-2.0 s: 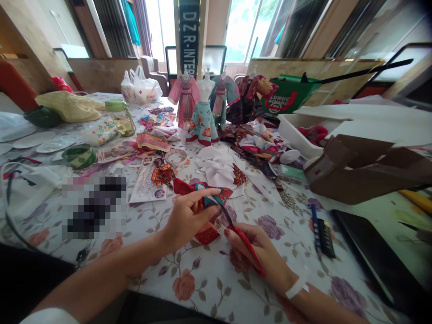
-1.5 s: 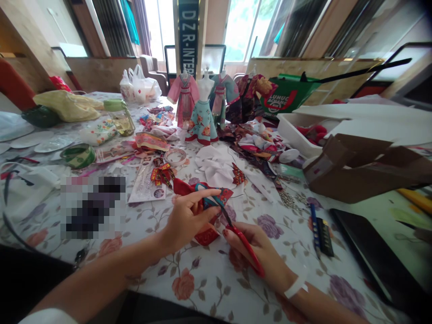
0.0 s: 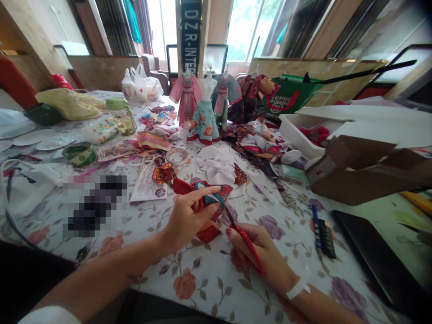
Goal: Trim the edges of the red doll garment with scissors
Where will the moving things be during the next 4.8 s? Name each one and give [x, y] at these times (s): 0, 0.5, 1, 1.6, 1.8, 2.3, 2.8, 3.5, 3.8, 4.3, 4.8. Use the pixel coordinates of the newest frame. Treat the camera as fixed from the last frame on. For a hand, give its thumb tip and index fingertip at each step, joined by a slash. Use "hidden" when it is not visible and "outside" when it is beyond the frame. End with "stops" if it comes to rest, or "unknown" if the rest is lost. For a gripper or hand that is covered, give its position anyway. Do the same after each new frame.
left hand: [218, 205]/[220, 190] [218, 205]/[220, 188] [220, 208]/[222, 190] [219, 207]/[220, 189] [220, 208]/[220, 190] [221, 210]/[223, 191] [222, 210]/[222, 192] [222, 212]/[224, 193] [223, 213]/[225, 194] [224, 212]/[225, 193] [217, 205]/[221, 190]

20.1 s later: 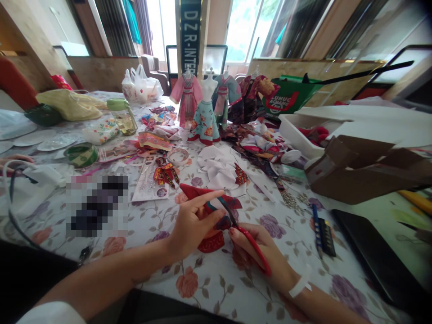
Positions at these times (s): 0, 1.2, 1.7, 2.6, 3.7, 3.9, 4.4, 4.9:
red-handled scissors: [242, 232] [242, 233] [241, 232] [241, 231] [242, 232] [242, 232] [241, 231] [251, 220]
red and teal doll garment: [213, 210] [213, 211] [214, 211] [214, 211] [213, 211] [213, 211] [213, 211] [200, 203]
left hand: [223, 211]/[222, 192] [225, 212]/[222, 193] [226, 213]/[223, 193] [221, 207]/[223, 192] [222, 207]/[225, 194] [222, 208]/[225, 194] [221, 206]/[223, 194] [207, 184]/[201, 181]
right hand: [227, 232]/[240, 250] [227, 233]/[240, 249] [226, 233]/[240, 249] [226, 232]/[240, 248] [226, 232]/[241, 249] [226, 231]/[241, 249] [225, 232]/[241, 250] [238, 213]/[247, 237]

